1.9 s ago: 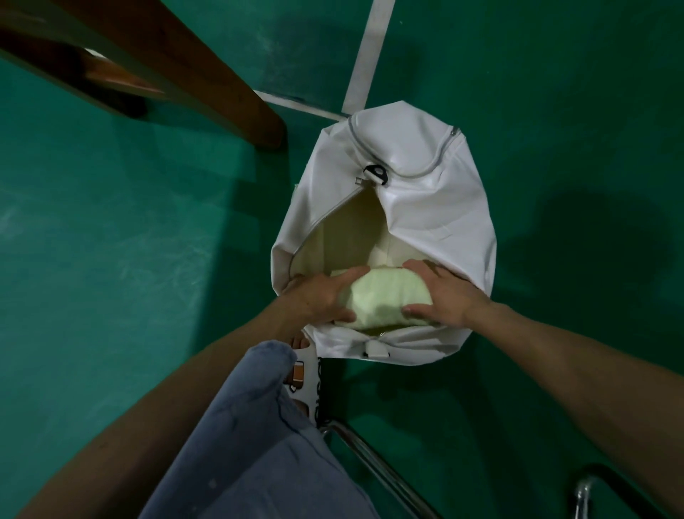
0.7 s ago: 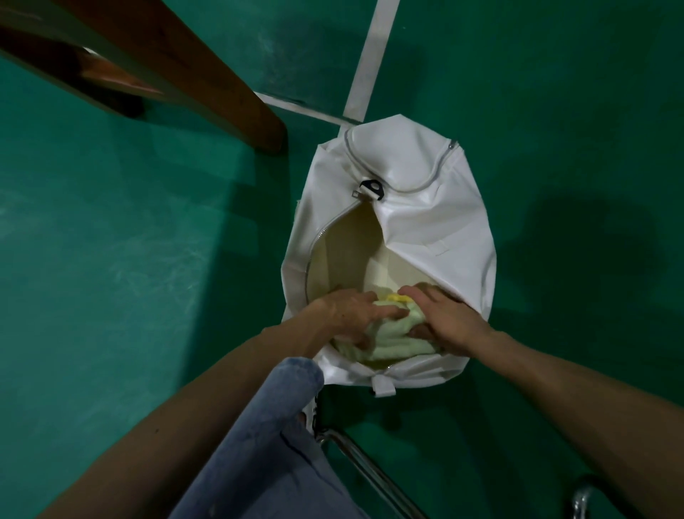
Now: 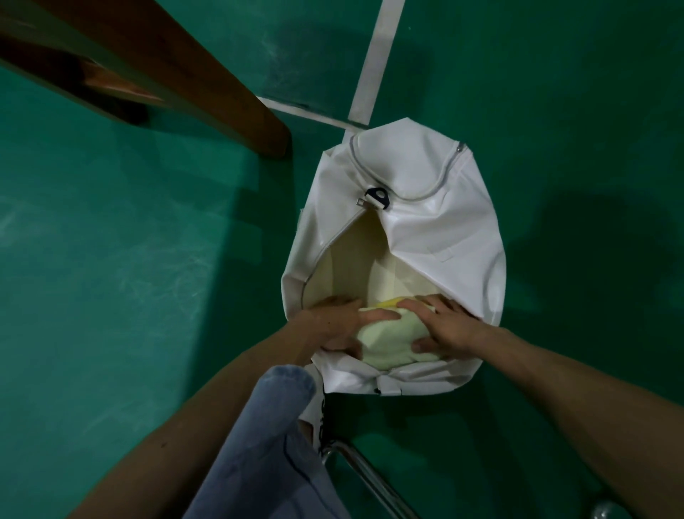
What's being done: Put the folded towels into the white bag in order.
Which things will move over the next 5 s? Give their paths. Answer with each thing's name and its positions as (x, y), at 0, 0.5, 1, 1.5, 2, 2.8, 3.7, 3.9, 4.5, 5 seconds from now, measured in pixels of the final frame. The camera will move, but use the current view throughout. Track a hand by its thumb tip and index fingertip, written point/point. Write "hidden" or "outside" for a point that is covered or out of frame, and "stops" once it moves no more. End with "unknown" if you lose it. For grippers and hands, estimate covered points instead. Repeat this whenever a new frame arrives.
towel stack with yellow top: hidden hidden hidden hidden hidden hidden hidden hidden (413, 264) (364, 267)
left hand: (366, 352)/(390, 305) (379, 325)/(385, 267) (219, 281)/(151, 21) unknown
right hand: (410, 347)/(396, 299) (409, 331)/(408, 273) (264, 257)/(356, 36) unknown

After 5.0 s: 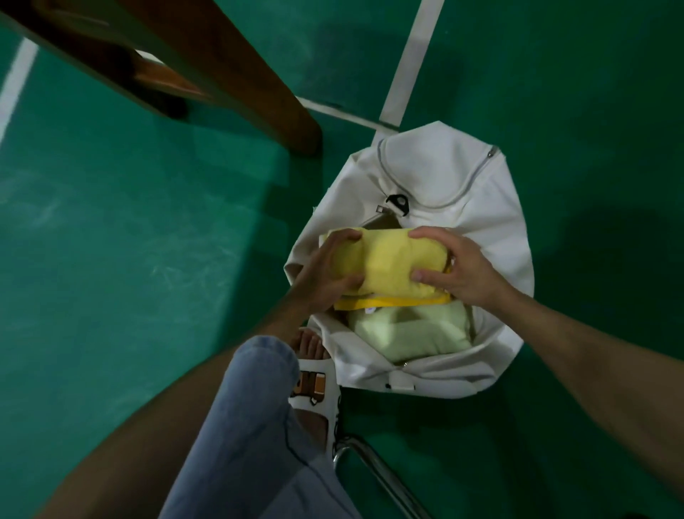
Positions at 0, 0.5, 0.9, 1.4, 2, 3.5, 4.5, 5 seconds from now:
towel stack with yellow top: (389, 266) (400, 270) (401, 273) (399, 274) (395, 278) (405, 280) (411, 279) (397, 272)
left hand: (363, 279)/(359, 238) (379, 282)/(373, 236) (416, 253)/(426, 237) (415, 276)/(422, 246) (413, 279)/(422, 250) (412, 284)/(421, 247) (411, 282)/(423, 213) (430, 224)/(442, 170)
right hand: (408, 272)/(407, 232) (418, 278)/(421, 241) (420, 283)/(421, 238) (431, 279)/(448, 243) (463, 276)/(496, 231) (434, 253)/(438, 216) (460, 265)/(457, 230) (413, 270)/(429, 224)

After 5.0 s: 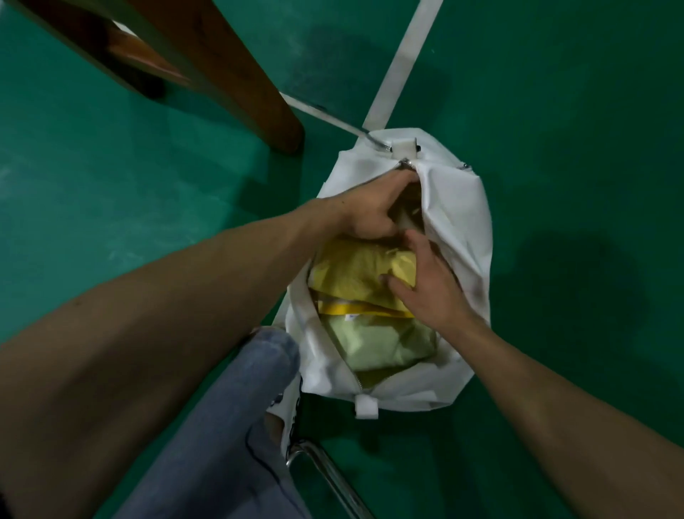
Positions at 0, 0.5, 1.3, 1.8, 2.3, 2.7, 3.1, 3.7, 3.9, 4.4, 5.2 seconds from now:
white bag: (391, 272) (388, 270) (388, 270) (383, 268) (381, 274) (379, 270) (378, 278) stops
towel stack with yellow top: (366, 276) (371, 280) (384, 289) (381, 292) (385, 296) (379, 299) (369, 302) (374, 305) (373, 304) (366, 302) (366, 302)
left hand: (400, 231)/(416, 181) (385, 221)/(414, 170) (380, 304)/(385, 248) (385, 297)/(389, 263) (387, 291)/(388, 263) (378, 298)/(379, 253) (380, 309)/(382, 261) (370, 316)/(371, 264) (369, 318)/(371, 261) (374, 282)/(365, 194) unknown
right hand: (381, 276)/(400, 232) (396, 239)/(432, 159) (390, 313)/(391, 279) (378, 358)/(368, 316) (379, 344)/(380, 293) (379, 253)/(386, 210) (368, 291)/(381, 241) (383, 322)/(379, 244) (378, 317)/(380, 238) (400, 285)/(424, 213) unknown

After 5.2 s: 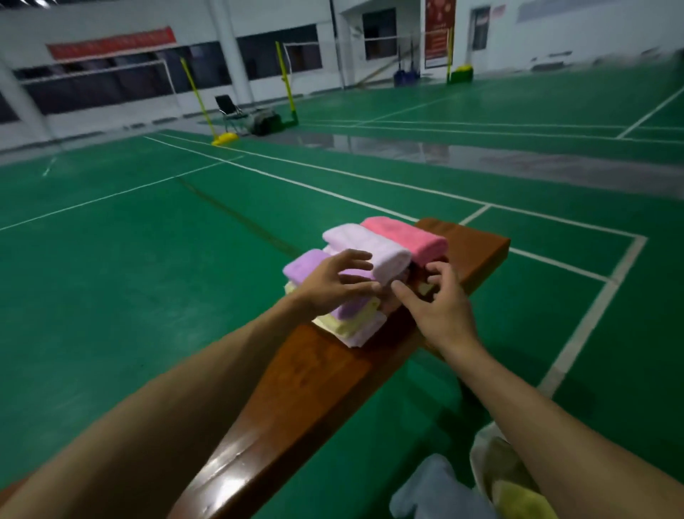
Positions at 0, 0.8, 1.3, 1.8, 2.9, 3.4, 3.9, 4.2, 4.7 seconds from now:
towel stack with purple top: (333, 297) (330, 295) (341, 321) (414, 342) (539, 471) (539, 471) (528, 470) stops
left hand: (378, 290)/(370, 263) (321, 278)/(324, 268) (321, 310)/(334, 293) (393, 331)/(395, 304) (521, 471)/(518, 439) (533, 453)/(531, 432) (550, 471)/(556, 455) (550, 470)/(557, 455) (556, 482)/(566, 457)
right hand: (393, 283)/(422, 269) (325, 293)/(350, 261) (353, 320)/(376, 277) (440, 353)/(461, 304) (555, 487)/(555, 451) (545, 492)/(548, 451) (569, 493)/(591, 461) (562, 482)/(583, 451) (562, 495)/(584, 464)

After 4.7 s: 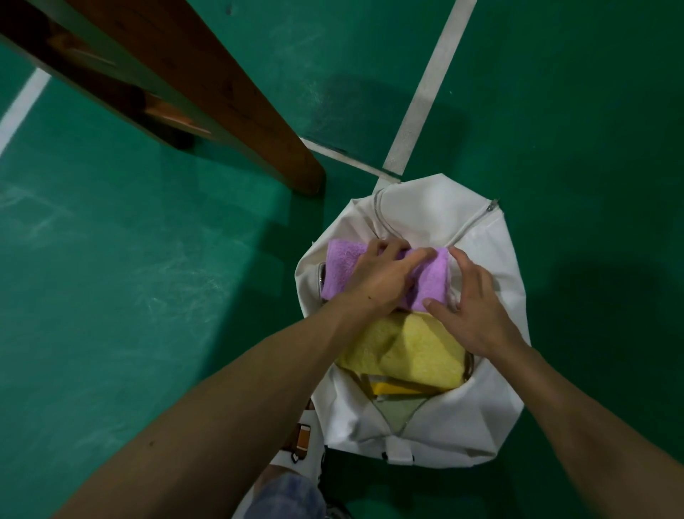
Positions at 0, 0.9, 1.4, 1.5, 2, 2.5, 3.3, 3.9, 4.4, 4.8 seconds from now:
towel stack with purple top: (386, 276) (389, 281) (390, 291) (390, 292) (387, 288) (389, 285) (394, 282) (394, 277) (395, 282) (387, 283)
left hand: (418, 285)/(432, 246) (424, 292)/(444, 263) (419, 294)/(446, 274) (414, 298)/(447, 279) (430, 303)/(445, 262) (428, 298)/(445, 248) (403, 256)/(410, 237) (359, 271)/(343, 237) (378, 277)/(358, 218) (379, 238)/(386, 194)
right hand: (424, 300)/(454, 246) (445, 289)/(462, 244) (496, 265)/(519, 225) (501, 256)/(537, 227) (471, 278)/(491, 235) (439, 276)/(459, 237) (422, 277)/(433, 249) (369, 266)/(379, 227) (371, 294)/(368, 249) (376, 288)/(375, 263)

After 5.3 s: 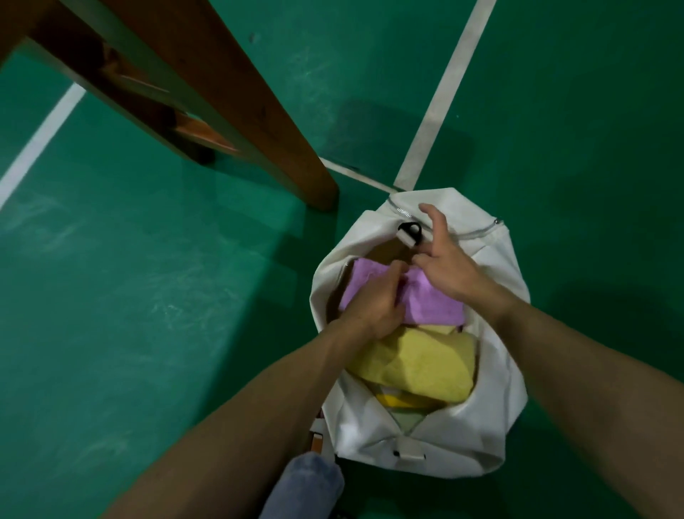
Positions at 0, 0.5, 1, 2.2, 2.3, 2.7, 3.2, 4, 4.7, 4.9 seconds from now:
white bag: (420, 335) (427, 332) (423, 336) (423, 336) (423, 336) (435, 338) (430, 343) (427, 340) (424, 345) (427, 356)
towel stack with purple top: (404, 295) (420, 301) stops
left hand: (408, 295)/(411, 274) (421, 301)/(421, 281) (414, 305)/(429, 282) (415, 304)/(425, 274) (418, 309)/(429, 287) (421, 337)/(424, 313) (404, 321)/(403, 281) (413, 394)/(426, 350) (420, 388)/(424, 335) (412, 412)/(432, 367)
right hand: (416, 258)/(410, 203) (446, 219)/(440, 155) (408, 252)/(400, 218) (435, 286)/(433, 238) (445, 293)/(440, 243) (475, 329)/(453, 276) (483, 319)/(469, 267) (459, 360)/(438, 303) (427, 401)/(426, 344) (423, 426)/(426, 360)

